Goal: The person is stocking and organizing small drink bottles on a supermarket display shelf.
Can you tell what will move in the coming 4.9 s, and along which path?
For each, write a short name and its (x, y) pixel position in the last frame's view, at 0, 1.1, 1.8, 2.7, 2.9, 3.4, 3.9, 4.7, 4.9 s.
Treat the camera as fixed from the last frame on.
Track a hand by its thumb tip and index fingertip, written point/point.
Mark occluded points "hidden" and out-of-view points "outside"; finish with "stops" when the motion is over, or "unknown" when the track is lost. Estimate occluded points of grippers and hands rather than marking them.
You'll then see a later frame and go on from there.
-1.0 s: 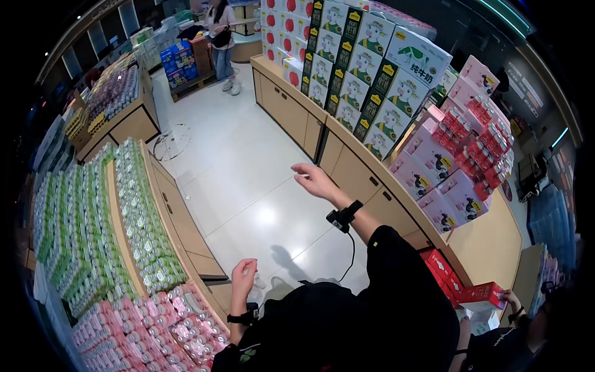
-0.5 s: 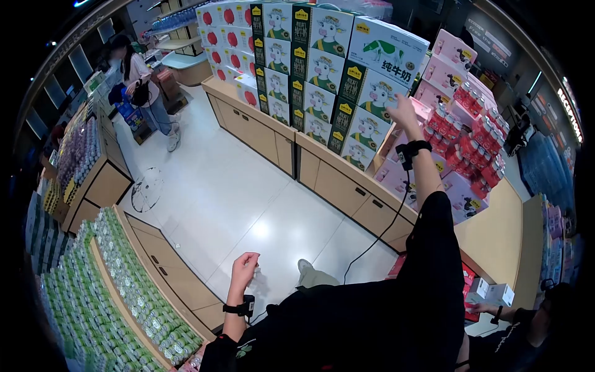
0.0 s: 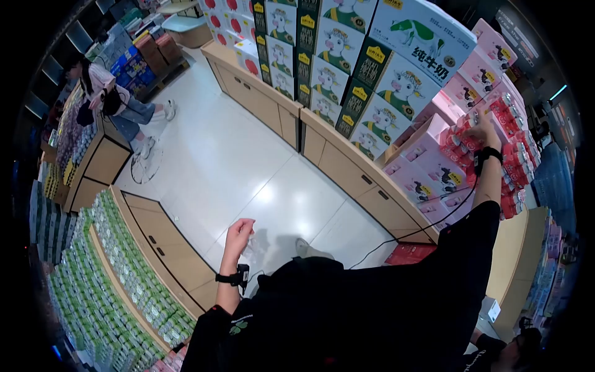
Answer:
red multipack of small drink bottles: (470, 126) (221, 361) outside outside outside outside outside outside outside
white wiping cloth: (255, 246) (230, 366) outside outside outside outside outside hidden hidden
left hand: (254, 220)/(258, 221) (224, 368)/(221, 364) outside outside outside outside outside outside outside
right hand: (471, 134)/(481, 106) (214, 364)/(197, 350) outside outside outside outside outside outside outside

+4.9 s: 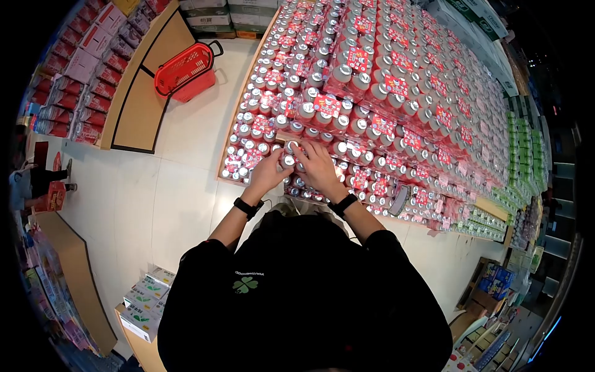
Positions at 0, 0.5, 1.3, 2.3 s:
red multipack of small drink bottles: (292, 158) (303, 152) hidden hidden
left hand: (297, 169)/(287, 148) (291, 157)/(292, 137) outside (423, 333)/(423, 333)
right hand: (306, 168)/(298, 142) (317, 181)/(316, 159) (380, 270)/(391, 260) outside

